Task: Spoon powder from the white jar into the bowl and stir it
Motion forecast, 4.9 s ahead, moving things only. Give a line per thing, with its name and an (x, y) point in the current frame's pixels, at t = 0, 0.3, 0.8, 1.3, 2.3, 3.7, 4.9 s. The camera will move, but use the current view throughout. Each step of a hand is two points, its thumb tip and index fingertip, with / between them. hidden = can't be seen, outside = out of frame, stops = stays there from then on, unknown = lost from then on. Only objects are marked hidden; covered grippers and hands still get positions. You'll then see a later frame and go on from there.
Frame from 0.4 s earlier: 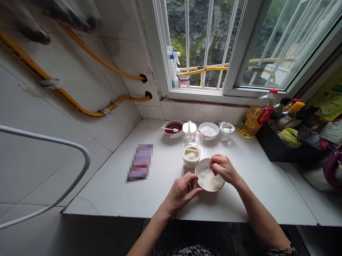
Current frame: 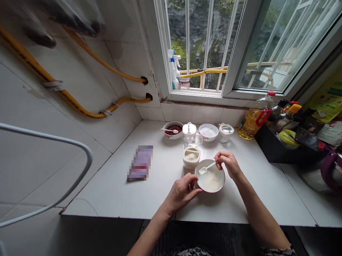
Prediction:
small white plastic spoon: (207, 167) (202, 152) (211, 165) (209, 168) (210, 168) (196, 153) (212, 163)
right hand: (218, 160)/(216, 162) (215, 154)/(212, 156) (220, 161)/(218, 166) (214, 164)/(212, 169) (219, 159)/(218, 162) (206, 155)/(199, 157) (223, 155)/(220, 158)

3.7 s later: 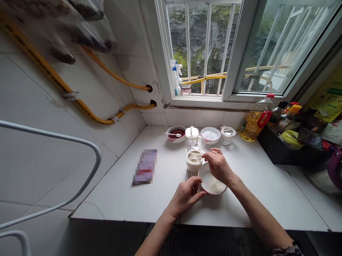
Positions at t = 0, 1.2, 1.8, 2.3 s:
small white plastic spoon: (199, 156) (215, 165) (216, 177) (215, 174)
right hand: (209, 158)/(202, 160) (225, 157)/(222, 160) (221, 168)/(219, 175) (222, 167)/(220, 172)

